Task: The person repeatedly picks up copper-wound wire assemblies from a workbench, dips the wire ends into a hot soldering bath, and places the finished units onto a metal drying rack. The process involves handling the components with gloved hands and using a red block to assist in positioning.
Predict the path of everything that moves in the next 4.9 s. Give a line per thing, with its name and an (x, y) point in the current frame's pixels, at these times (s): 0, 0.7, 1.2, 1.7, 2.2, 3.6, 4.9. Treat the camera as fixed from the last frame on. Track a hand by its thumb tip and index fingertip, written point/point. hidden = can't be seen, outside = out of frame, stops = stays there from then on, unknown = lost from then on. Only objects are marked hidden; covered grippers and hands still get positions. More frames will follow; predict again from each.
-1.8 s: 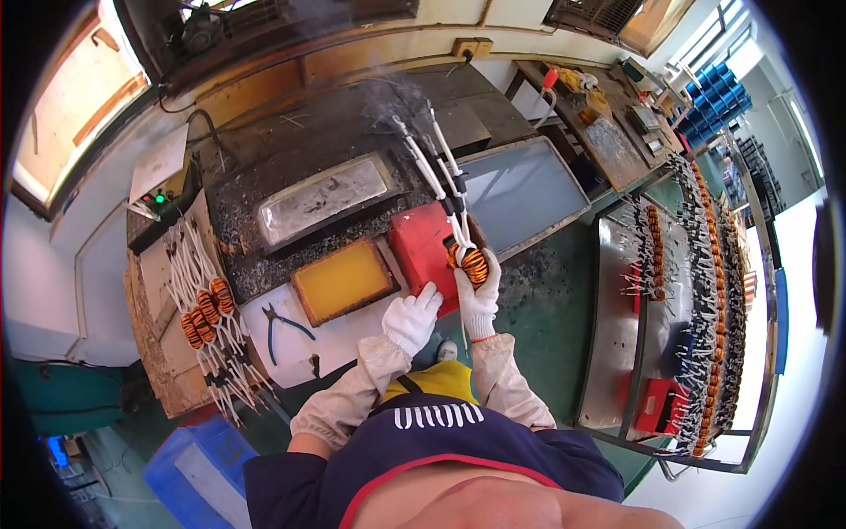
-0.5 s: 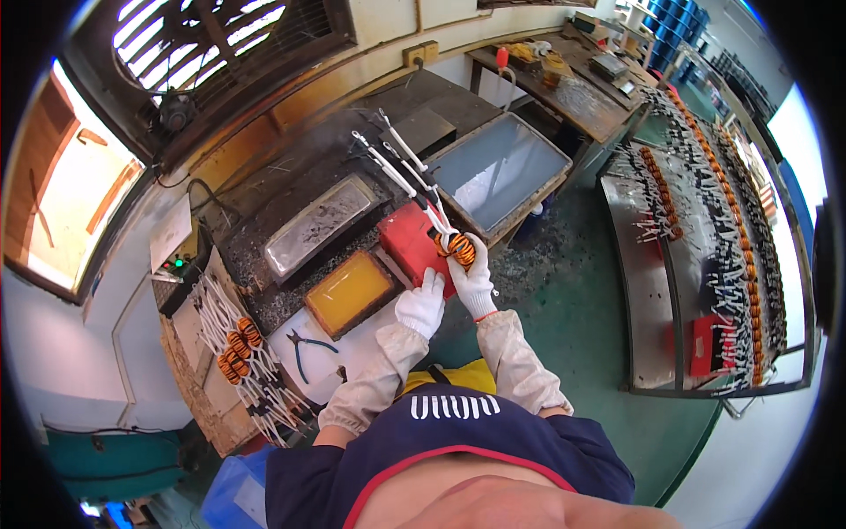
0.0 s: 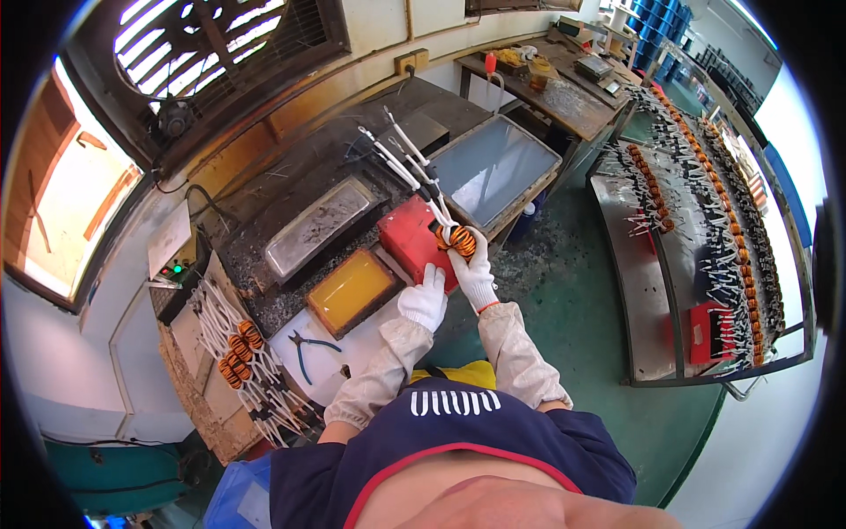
left hand: (441, 297)/(437, 270) (442, 298)/(437, 271) (441, 299)/(436, 270) (442, 299)/(436, 271) (444, 257)/(449, 239) (460, 270)/(473, 240) (442, 266)/(435, 240)

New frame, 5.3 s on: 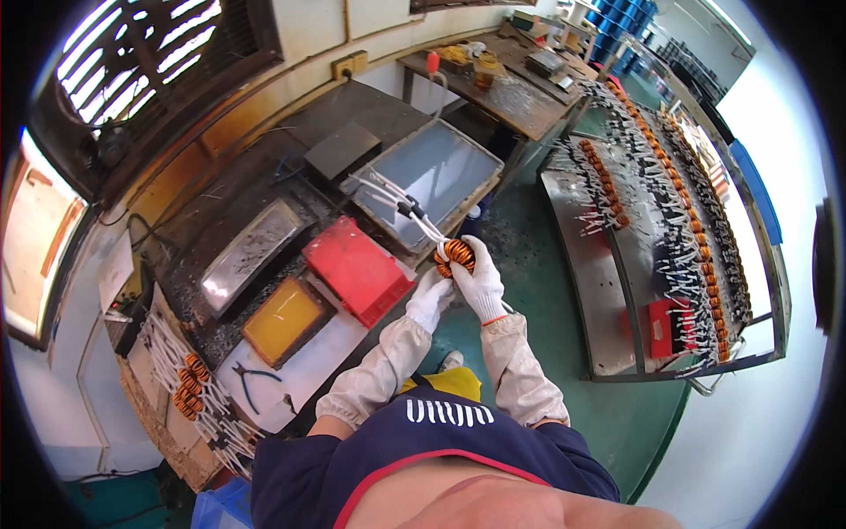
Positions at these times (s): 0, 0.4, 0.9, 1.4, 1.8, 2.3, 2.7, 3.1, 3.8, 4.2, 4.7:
copper coil with white leads: (456, 257) (482, 269) (482, 259) (479, 259) (482, 264) (555, 268) (589, 274) (545, 251) (600, 244) (621, 242) hidden
left hand: (442, 280)/(433, 263) (444, 247)/(444, 229) (447, 241)/(443, 217) (445, 242)/(440, 226) (449, 248)/(444, 228) (549, 265)/(573, 246) (576, 270)/(598, 257) (543, 254)/(546, 244) (615, 254)/(611, 249) (617, 255)/(613, 251) (548, 286)/(543, 283)
right hand: (456, 265)/(468, 239) (484, 278)/(492, 254) (485, 267)/(491, 243) (485, 268)/(489, 242) (487, 270)/(491, 246) (546, 277)/(565, 254) (589, 288)/(608, 267) (577, 361)/(585, 357) (559, 407)/(557, 419) (564, 406)/(560, 420) (582, 396)/(579, 404)

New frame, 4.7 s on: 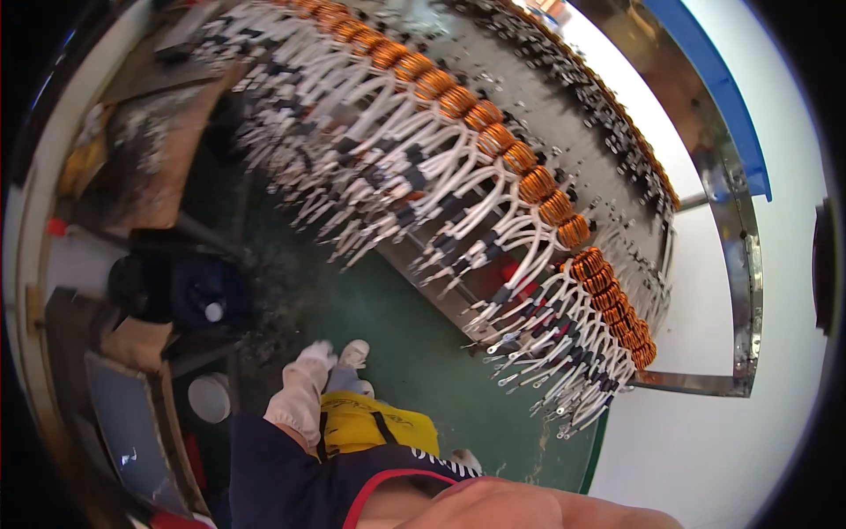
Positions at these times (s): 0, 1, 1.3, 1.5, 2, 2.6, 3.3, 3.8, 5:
left hand: (333, 358)/(328, 351) (336, 517)/(333, 514) outside outside outside outside outside outside outside
right hand: (447, 457)/(454, 453) (284, 430)/(277, 420) (221, 525)/(213, 517) outside outside outside outside outside outside

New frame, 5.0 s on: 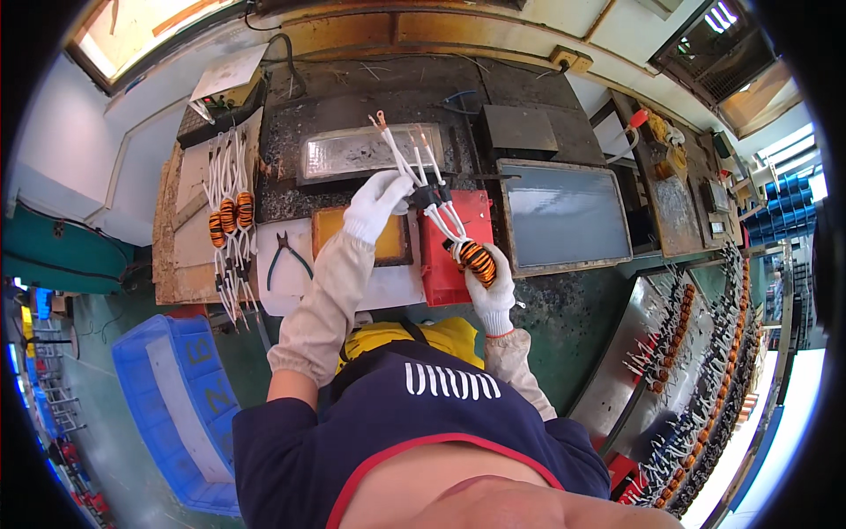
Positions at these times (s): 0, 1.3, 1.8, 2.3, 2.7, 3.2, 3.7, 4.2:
copper coil with white leads: (476, 262) (474, 251) (473, 250) (476, 250) (469, 247) (456, 245) (450, 246) (448, 246)
left hand: (407, 184)/(407, 180) (411, 152)/(410, 156) (375, 172)/(391, 183) (381, 180)/(401, 186) (397, 245)/(394, 235) (406, 240)/(411, 219) (405, 244)/(404, 222) (407, 248)/(403, 225)
right hand: (471, 270)/(486, 245) (469, 261)/(480, 234) (469, 260)/(482, 234) (474, 258)/(486, 233) (472, 258)/(477, 229) (468, 255)/(466, 225) (465, 255)/(457, 225) (465, 255)/(455, 225)

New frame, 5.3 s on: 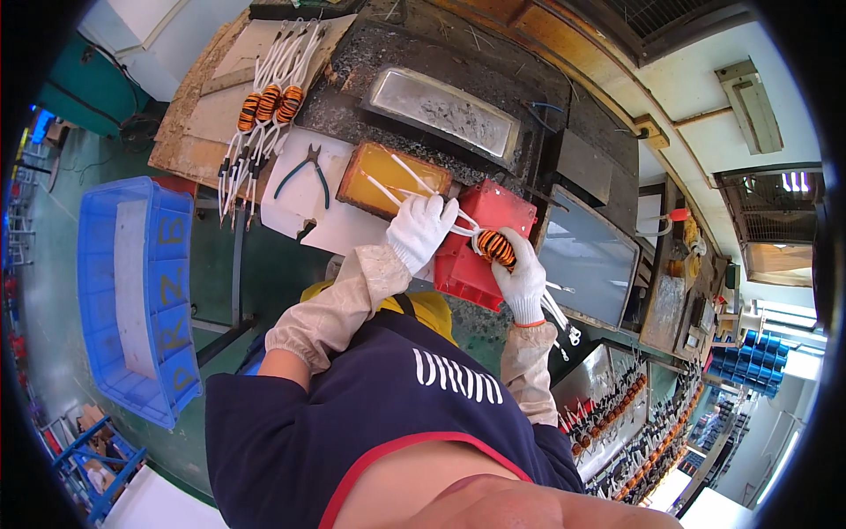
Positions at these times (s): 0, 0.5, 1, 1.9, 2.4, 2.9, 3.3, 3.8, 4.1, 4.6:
copper coil with white leads: (494, 247) (493, 247) (494, 248) (496, 249) (502, 235) (506, 202) (505, 199) stops
left hand: (437, 225)/(452, 199) (436, 224)/(450, 198) (434, 229)/(449, 201) (436, 232)/(449, 204) (450, 200)/(467, 177) (464, 163)/(481, 146) (461, 162)/(477, 146) (467, 158)/(478, 148) stops
right hand: (497, 260)/(504, 230) (497, 260)/(505, 230) (498, 261)/(504, 231) (499, 262)/(504, 232) (502, 247)/(515, 219) (505, 214)/(523, 190) (504, 211)/(521, 186) (509, 204)/(525, 179) stops

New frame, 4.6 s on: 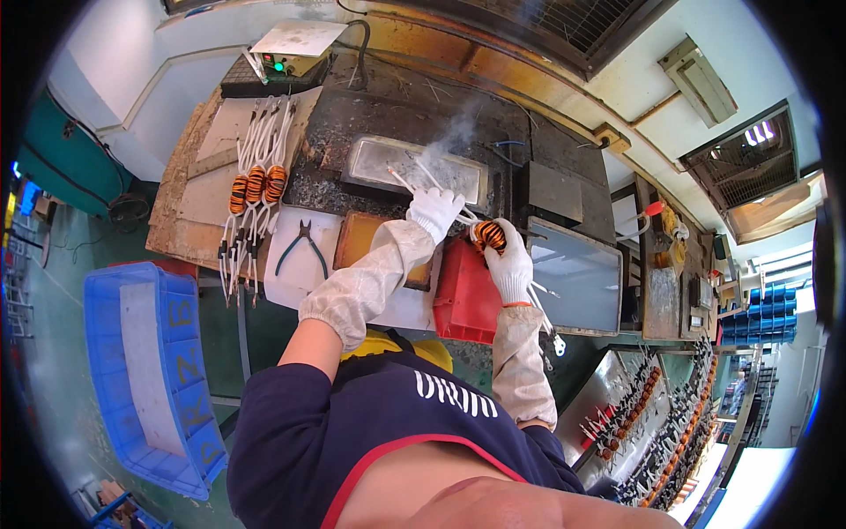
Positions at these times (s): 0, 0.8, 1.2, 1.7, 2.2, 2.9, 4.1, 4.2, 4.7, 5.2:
copper coil with white leads: (488, 235) (490, 235) (493, 236) (493, 237) (500, 243) (508, 280) (503, 297) (503, 295) (498, 302) (499, 294)
left hand: (447, 210)/(454, 199) (452, 205)/(455, 197) (451, 209)/(457, 198) (456, 209)/(459, 200) (461, 213)/(467, 199) (477, 233)/(487, 216) (512, 246)/(513, 244) (509, 242)/(510, 241) (507, 250)/(508, 249) (500, 241)/(499, 239)
right hand: (489, 246)/(499, 219) (491, 247)/(501, 220) (493, 247)/(503, 220) (492, 247)/(502, 220) (499, 253)/(509, 227) (504, 287)/(521, 267) (491, 300)/(521, 299) (490, 299)/(521, 297) stops

